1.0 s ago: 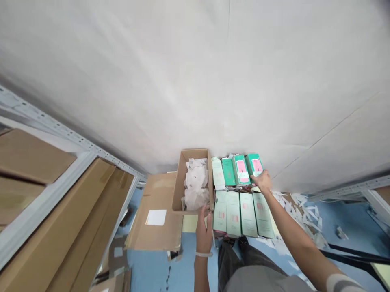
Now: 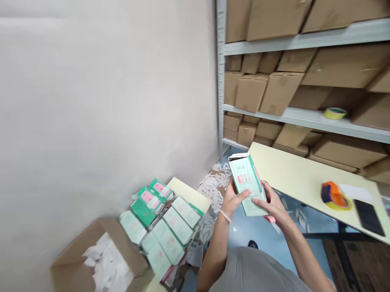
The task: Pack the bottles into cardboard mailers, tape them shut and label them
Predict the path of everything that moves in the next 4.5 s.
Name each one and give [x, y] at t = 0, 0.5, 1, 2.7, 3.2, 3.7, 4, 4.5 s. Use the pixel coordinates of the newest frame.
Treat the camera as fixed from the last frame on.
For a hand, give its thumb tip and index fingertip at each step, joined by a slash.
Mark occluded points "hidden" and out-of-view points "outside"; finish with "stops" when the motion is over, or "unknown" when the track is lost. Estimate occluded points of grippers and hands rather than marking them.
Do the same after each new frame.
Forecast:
green and white bottle box: [248, 185] [342, 170] [356, 158] [326, 170] [328, 169] [334, 163] [341, 157] [336, 161]
left hand: [251, 192]/[242, 177] [314, 188]/[301, 181] [336, 177]/[325, 175] [315, 185]/[306, 183] [317, 185]/[307, 183] unknown
right hand: [253, 199]/[253, 182] [315, 195]/[309, 187] [335, 182]/[330, 181] [365, 206]/[360, 204] [381, 207]/[378, 205] outside/[382, 197] [344, 179]/[337, 174] [326, 172]/[320, 174]

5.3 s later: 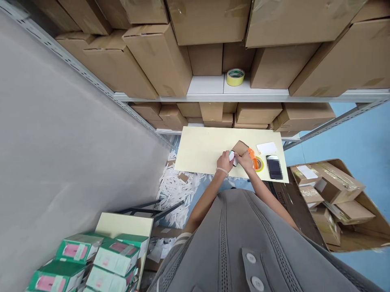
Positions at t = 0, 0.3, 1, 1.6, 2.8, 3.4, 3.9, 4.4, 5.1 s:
pink bottle: hidden [231, 158] [232, 155] [232, 154] [231, 151] [224, 149] [212, 137] [214, 131] [232, 127]
left hand: [233, 160]/[231, 155] [226, 157]/[227, 154] [225, 160]/[230, 148] [229, 156]/[232, 148] [230, 158]/[228, 147] [225, 148]/[218, 141] [197, 138]/[195, 135] [197, 141]/[204, 142] [214, 142]/[224, 145]
right hand: [236, 152]/[242, 153] [233, 155]/[241, 149] [235, 158]/[241, 146] [234, 160]/[233, 147] [231, 160]/[233, 147] [226, 159]/[233, 147] [233, 156]/[243, 147] [245, 146]/[270, 121] [230, 143]/[238, 130]

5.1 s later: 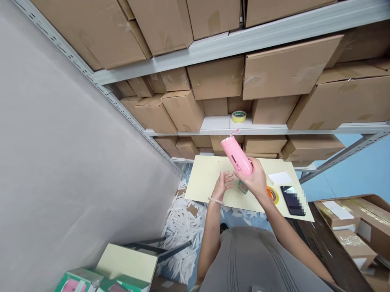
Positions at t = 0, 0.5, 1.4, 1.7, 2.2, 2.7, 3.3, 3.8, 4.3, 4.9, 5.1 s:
pink bottle: [237, 157] [223, 168] [219, 169] [226, 166] [233, 163] [222, 167] [235, 186] [263, 171] [254, 174] [251, 172] [251, 175]
left hand: [222, 169]/[233, 173] [219, 167]/[222, 164] [220, 167]/[218, 162] [221, 168]/[221, 165] [225, 172]/[232, 167] [225, 172]/[222, 169] [239, 199]/[231, 186] [248, 188]/[244, 176] unknown
right hand: [236, 171]/[243, 159] [239, 181]/[244, 164] [233, 185]/[241, 161] [236, 178]/[241, 166] [239, 174]/[233, 184] [243, 176]/[237, 185] [239, 188]/[243, 169] [265, 171]/[274, 161] [257, 172]/[262, 163] [255, 169]/[256, 159] [252, 174]/[251, 165]

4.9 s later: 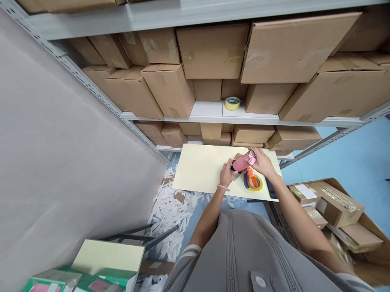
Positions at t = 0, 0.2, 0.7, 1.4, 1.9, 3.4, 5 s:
pink bottle: [243, 162] [242, 165] [237, 168] [236, 169] hidden hidden hidden
left hand: [236, 173]/[233, 166] [237, 173]/[231, 162] [234, 173]/[231, 161] [236, 173]/[233, 164] [235, 174]/[232, 165] [234, 173]/[234, 164] [227, 168]/[228, 165]
right hand: [247, 160]/[248, 150] [243, 164]/[242, 155] [239, 169]/[239, 162] [235, 168]/[237, 169] [235, 167]/[236, 166] [238, 172]/[236, 165] [236, 174]/[230, 162]

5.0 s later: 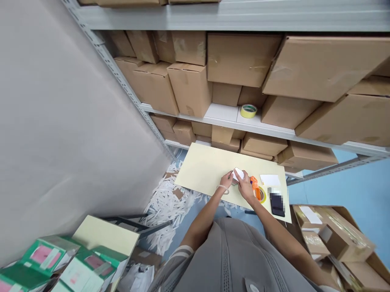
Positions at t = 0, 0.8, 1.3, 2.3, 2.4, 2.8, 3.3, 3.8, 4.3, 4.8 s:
green and white bottle box: [238, 176] [195, 149] stops
left hand: [232, 174]/[234, 171] [190, 149]/[190, 146] [180, 153]/[176, 143] unknown
right hand: [240, 182]/[235, 169] [200, 153]/[191, 143] [192, 154]/[192, 143] outside outside unknown

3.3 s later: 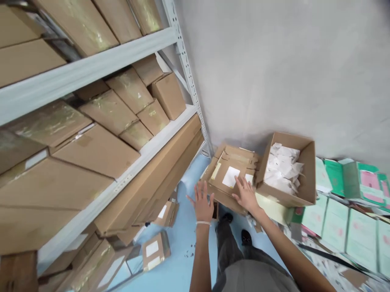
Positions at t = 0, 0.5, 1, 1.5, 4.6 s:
brown cardboard mailer: [233, 174] [233, 174] [237, 165] [294, 180] hidden
left hand: [211, 194]/[206, 182] [205, 169]/[208, 160] [212, 162]/[213, 153] [233, 163]/[231, 151] unknown
right hand: [236, 192]/[236, 176] [231, 195]/[228, 180] [241, 183]/[235, 170] [328, 223]/[319, 216] unknown

